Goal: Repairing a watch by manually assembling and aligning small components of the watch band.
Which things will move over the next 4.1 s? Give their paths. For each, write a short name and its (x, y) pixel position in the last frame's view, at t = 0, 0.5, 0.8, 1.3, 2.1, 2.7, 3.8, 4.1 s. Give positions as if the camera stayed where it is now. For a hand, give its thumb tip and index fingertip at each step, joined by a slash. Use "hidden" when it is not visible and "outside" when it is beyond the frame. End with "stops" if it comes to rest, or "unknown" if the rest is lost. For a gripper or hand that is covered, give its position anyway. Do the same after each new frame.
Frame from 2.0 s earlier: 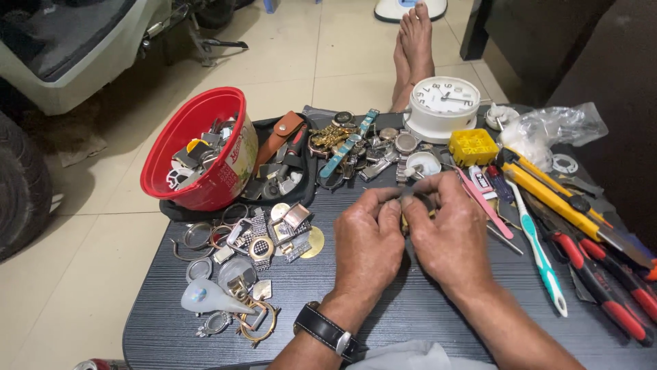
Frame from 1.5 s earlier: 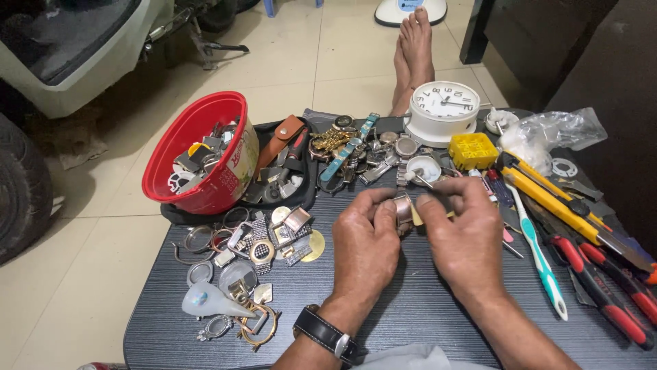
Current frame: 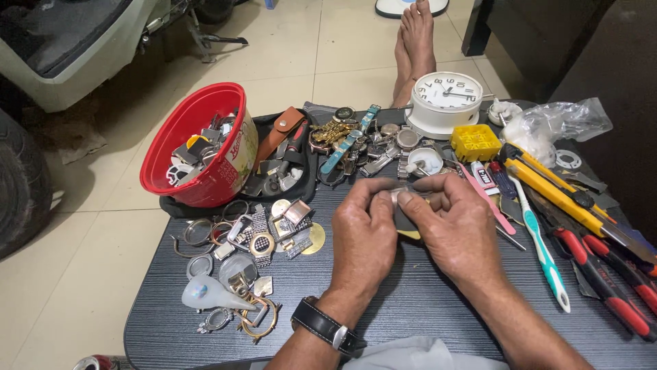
small gray and yellow sandpaper piece: (407, 219) (418, 220) (421, 213) (415, 220) (416, 215) (410, 215) stops
left hand: (381, 196)/(395, 183) (389, 200)/(399, 190) (405, 206)/(405, 182) (397, 201)/(405, 198) (399, 199)/(403, 199) (386, 192)/(402, 188) (390, 195)/(404, 194) (390, 197)/(405, 197)
right hand: (405, 197)/(417, 188) (415, 193)/(422, 181) (416, 191)/(427, 178) (414, 196)/(427, 173) (414, 198)/(423, 171) (407, 199)/(415, 180) stops

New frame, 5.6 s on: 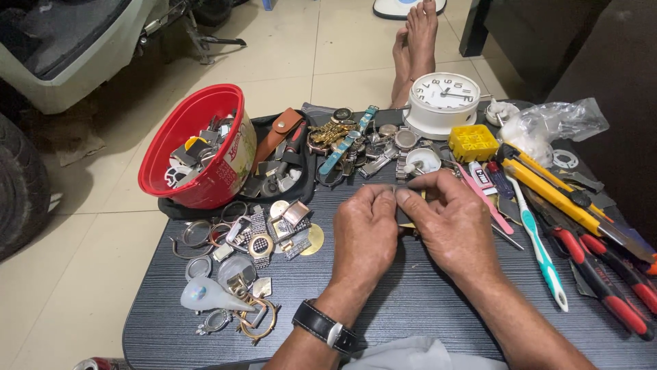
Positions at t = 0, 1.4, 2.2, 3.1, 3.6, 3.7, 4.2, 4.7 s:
rectangular metal watch case: hidden (396, 190) (394, 193) (396, 193) (394, 196) (399, 201) (401, 203) (391, 195)
small gray and yellow sandpaper piece: (404, 216) (407, 215) (416, 219) (410, 219) (418, 208) (416, 201) (415, 202) (406, 215)
left hand: (385, 198)/(398, 195) (382, 196)/(389, 186) (396, 200)/(399, 190) (382, 203)/(383, 174) (391, 201)/(392, 182) (395, 203)/(403, 191) (397, 205)/(409, 190) (379, 198)/(381, 175)
right hand: (402, 197)/(413, 184) (405, 195)/(416, 189) (415, 190)/(428, 184) (407, 193)/(422, 183) (418, 189)/(435, 178) (421, 191)/(432, 179) (418, 192)/(425, 181) (411, 204)/(410, 194)

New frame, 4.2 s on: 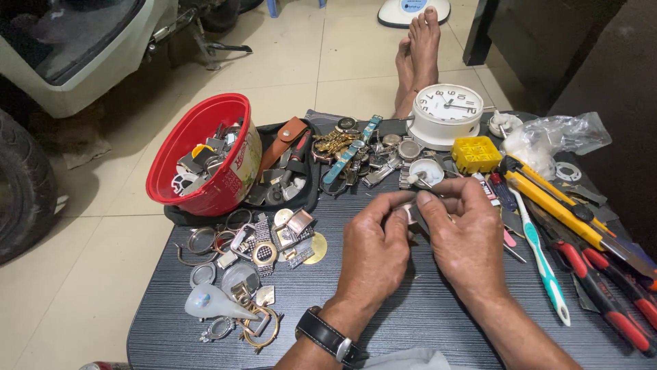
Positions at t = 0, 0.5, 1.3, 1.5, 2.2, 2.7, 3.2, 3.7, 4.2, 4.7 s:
small gray and yellow sandpaper piece: (421, 212) (412, 225) (415, 234) (416, 233) (422, 221) (432, 209) (429, 217) (430, 216) (431, 215) (432, 209)
left hand: (403, 215)/(416, 200) (386, 207)/(388, 184) (394, 214)/(393, 204) (397, 211)/(399, 204) (400, 203)/(407, 185) (399, 198)/(400, 194) (406, 197)/(404, 199) (399, 203)/(403, 193) (398, 199)/(398, 188) (399, 200)/(398, 184)
right hand: (425, 203)/(432, 192) (417, 214)/(416, 204) (413, 227)/(414, 208) (415, 223)/(419, 200) (416, 213)/(412, 205) (433, 199)/(437, 199) (413, 220)/(424, 209) (414, 215)/(418, 197) (414, 213)/(422, 191) (418, 209)/(428, 187)

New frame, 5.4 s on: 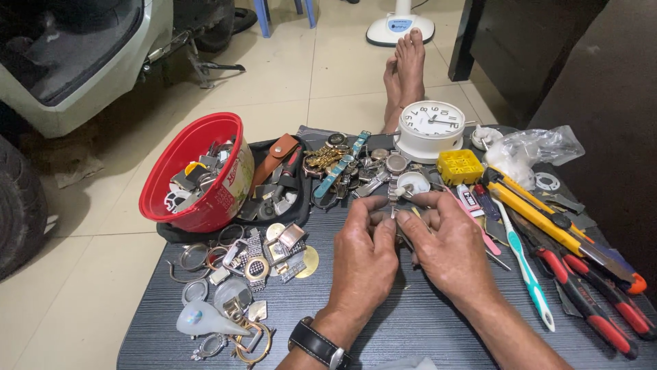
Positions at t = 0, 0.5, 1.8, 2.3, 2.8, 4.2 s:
left hand: (389, 225)/(386, 203) (386, 229)/(377, 199) (390, 225)/(397, 218) (394, 228)/(398, 224) (398, 226)/(401, 222) (384, 221)/(392, 216)

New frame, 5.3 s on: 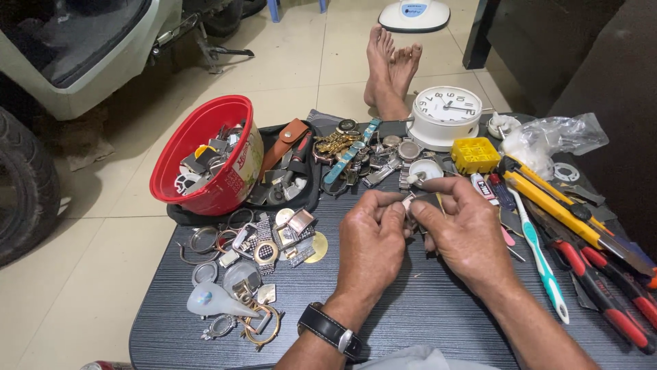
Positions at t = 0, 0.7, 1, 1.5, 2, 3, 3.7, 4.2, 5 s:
small gray and yellow sandpaper piece: (424, 203) (425, 199) (417, 218) (414, 210) (418, 212) (425, 214) (422, 215) (419, 214) (415, 200)
left hand: (396, 208)/(404, 200) (393, 202)/(402, 195) (392, 203)/(399, 194) (397, 203)/(404, 195) (389, 202)/(396, 193) (392, 204)/(391, 193) (402, 209)/(409, 203) (394, 203)/(401, 199) (400, 206)/(401, 200)
right hand: (417, 208)/(426, 187) (409, 206)/(421, 196) (413, 208)/(422, 205) (413, 204)/(421, 203) (420, 198)/(427, 194) (430, 197)/(439, 193) (425, 202)/(434, 197) (424, 199)/(430, 190) (417, 211)/(425, 194)

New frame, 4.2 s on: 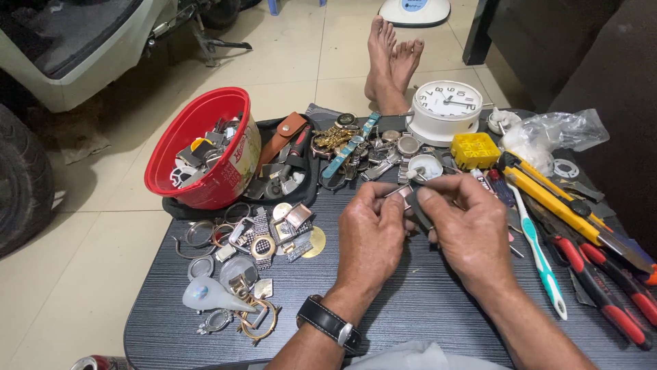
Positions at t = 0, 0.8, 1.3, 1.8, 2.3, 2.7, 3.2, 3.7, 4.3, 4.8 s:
small gray and yellow sandpaper piece: (418, 209) (414, 195) (418, 200) (418, 201) (422, 195) (421, 193) (414, 201) (414, 203) (414, 208) (415, 210)
right hand: (423, 194)/(430, 184) (416, 206)/(425, 188) (415, 207)/(424, 180) (425, 198)/(430, 181) (422, 202)/(429, 188) (423, 200)/(427, 188) (421, 205)/(422, 197) (420, 206)/(422, 197) (420, 210)/(418, 202) (421, 213)/(422, 205)

